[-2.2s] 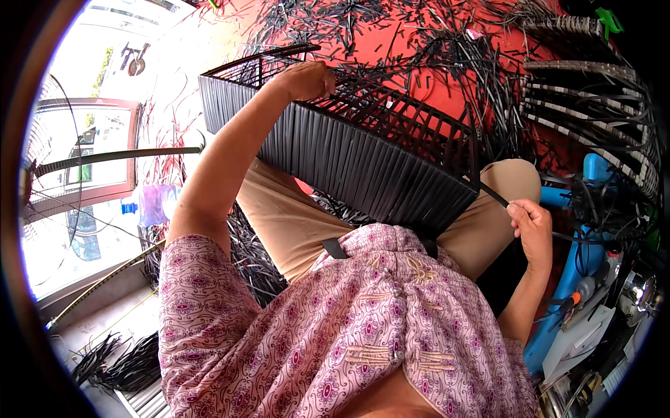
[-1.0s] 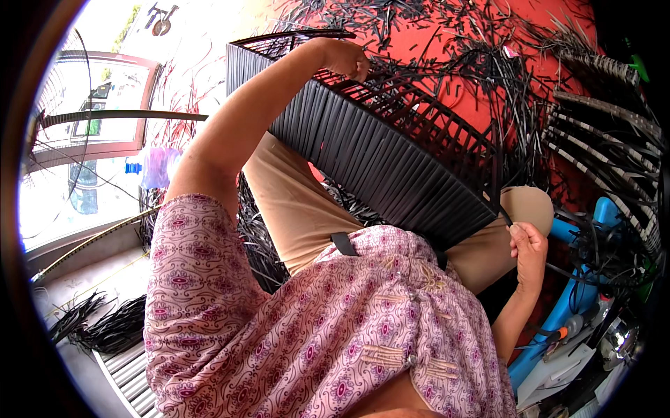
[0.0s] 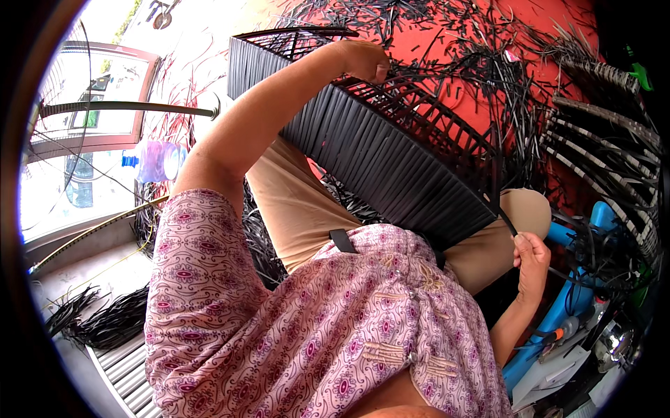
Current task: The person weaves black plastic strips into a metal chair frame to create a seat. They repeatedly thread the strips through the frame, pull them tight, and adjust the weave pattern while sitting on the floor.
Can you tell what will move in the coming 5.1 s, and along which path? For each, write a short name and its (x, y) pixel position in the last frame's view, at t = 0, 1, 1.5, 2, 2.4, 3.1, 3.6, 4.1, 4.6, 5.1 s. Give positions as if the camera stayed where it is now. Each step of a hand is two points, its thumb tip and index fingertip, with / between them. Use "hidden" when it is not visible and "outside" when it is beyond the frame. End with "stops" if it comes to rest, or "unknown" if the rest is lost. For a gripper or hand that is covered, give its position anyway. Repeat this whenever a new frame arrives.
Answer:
black woven metal chair frame: (375, 141) (374, 137) (373, 137) (369, 139) (367, 140) (365, 137) (364, 136) (372, 148) (379, 126) (381, 124)
long black plastic strip: (498, 210) (495, 210) (494, 209) (494, 210) (491, 210) (490, 207) (491, 213) (478, 217) (481, 211) (481, 209)
left hand: (368, 77)/(376, 80) (353, 70)/(371, 68) (353, 68)/(359, 63) (339, 76)/(345, 72) (347, 82)/(340, 78) (340, 74)/(321, 73) (315, 65)/(314, 67) (292, 70)/(288, 70) (315, 69)/(310, 67) (329, 69)/(315, 66)
right hand: (519, 236)/(513, 238) (509, 227)/(503, 229) (508, 225)/(503, 226) (518, 237)/(516, 238) (514, 235)/(513, 236) (509, 225)/(506, 226) (517, 243)/(514, 242) (503, 246)/(498, 249) (504, 253)/(500, 249) (502, 252)/(495, 249)

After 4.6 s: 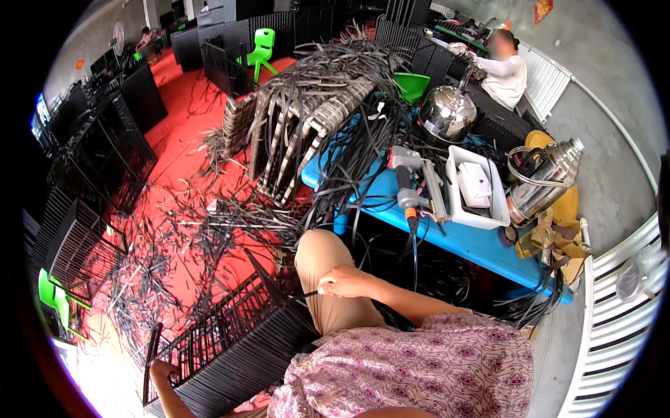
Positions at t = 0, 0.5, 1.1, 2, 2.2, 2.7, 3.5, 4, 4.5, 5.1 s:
right hand: (322, 290)/(322, 291) (322, 291)/(323, 294) (317, 293)/(317, 292) (316, 293)/(317, 293) (316, 294)/(318, 293) (316, 292)/(319, 294) (327, 284)/(330, 285) (311, 284)/(315, 284) (311, 286)/(315, 287) (312, 280)/(319, 284)

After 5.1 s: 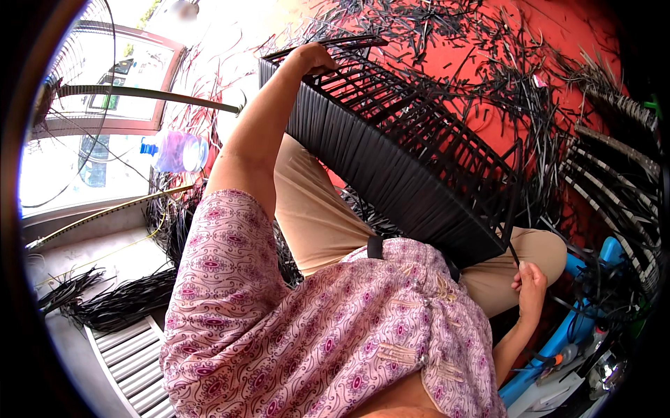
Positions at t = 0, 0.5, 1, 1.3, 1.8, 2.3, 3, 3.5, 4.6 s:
black woven metal chair frame: (396, 155) (400, 146) (378, 144) (392, 149) (386, 154) (396, 152) (385, 160) (390, 161) (383, 158)
long black plastic strip: (511, 248) (511, 248) (479, 242) (495, 253) (492, 258) (494, 257) (492, 255) (495, 256) (488, 252)
left hand: (335, 67)/(325, 69) (317, 63)/(315, 54) (298, 70)/(298, 49) (296, 65)/(294, 66) (293, 70)/(288, 69) (294, 73)/(294, 69) (283, 64)/(279, 64) (279, 61)/(277, 61) (291, 56)/(281, 58)
right hand: (524, 263)/(516, 268) (523, 271)/(516, 276) (493, 272)/(489, 270) (503, 277)/(500, 276) (508, 279)/(504, 278) (508, 276)/(504, 277) (506, 268)/(502, 269) stops

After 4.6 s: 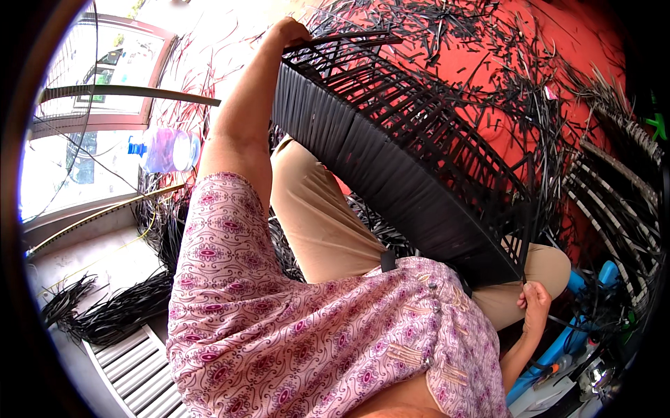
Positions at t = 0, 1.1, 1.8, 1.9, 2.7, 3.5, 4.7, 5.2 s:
black woven metal chair frame: (406, 162) (397, 156) (399, 156) (401, 157) (398, 159) (385, 153) (386, 139) (400, 154)
long black plastic strip: (520, 276) (512, 264) (510, 264) (510, 265) (507, 246) (443, 188) (388, 123) (409, 127)
left hand: (312, 39)/(299, 41) (282, 38)/(286, 43) (267, 37)/(283, 42) (263, 38)/(277, 42) (252, 34)/(263, 40) (258, 31)/(270, 41) (273, 39)/(284, 40) (273, 38)/(283, 46)
right hand: (527, 284)/(523, 286) (530, 283)/(526, 285) (530, 287)/(529, 284) (527, 289)/(528, 285) (615, 329)/(619, 324) (512, 287)/(535, 248) (526, 265)/(516, 273) (557, 253)/(542, 275)

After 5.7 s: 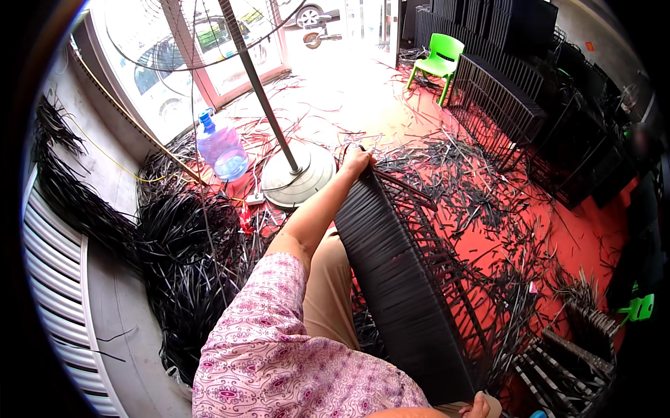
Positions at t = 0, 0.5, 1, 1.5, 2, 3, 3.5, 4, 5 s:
black woven metal chair frame: (414, 284) (411, 280) (407, 285) (413, 277) (421, 289) hidden hidden (441, 199) (451, 321)
left hand: (372, 153)/(373, 163) (348, 129)/(344, 134) (343, 131)/(327, 136) (468, 369)/(474, 360) (464, 401)/(471, 392) unknown
right hand: (482, 392)/(470, 401) (476, 394)/(470, 400) (474, 397)/(467, 404) (471, 392)/(465, 399) (468, 405)/(463, 401) (559, 330)/(551, 326) (533, 287)/(534, 280) (526, 283)/(528, 276) (486, 383)/(474, 378)

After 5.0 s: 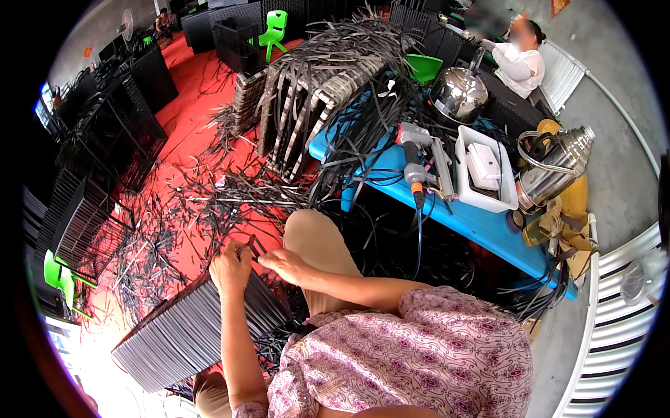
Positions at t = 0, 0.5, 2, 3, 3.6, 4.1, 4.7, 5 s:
black woven metal chair frame: (199, 329) (214, 333) (215, 330) (205, 333) (210, 332) stops
left hand: (246, 249)/(240, 248) (252, 267)/(248, 266) (261, 270)/(250, 263) (255, 273)/(247, 261) (147, 378)/(145, 383) (152, 388)/(156, 393) (151, 386)/(145, 388) (148, 390)/(143, 391)
right hand: (259, 257)/(263, 267) (259, 286)/(259, 287) (268, 293)/(260, 262) (262, 291)/(258, 271) stops

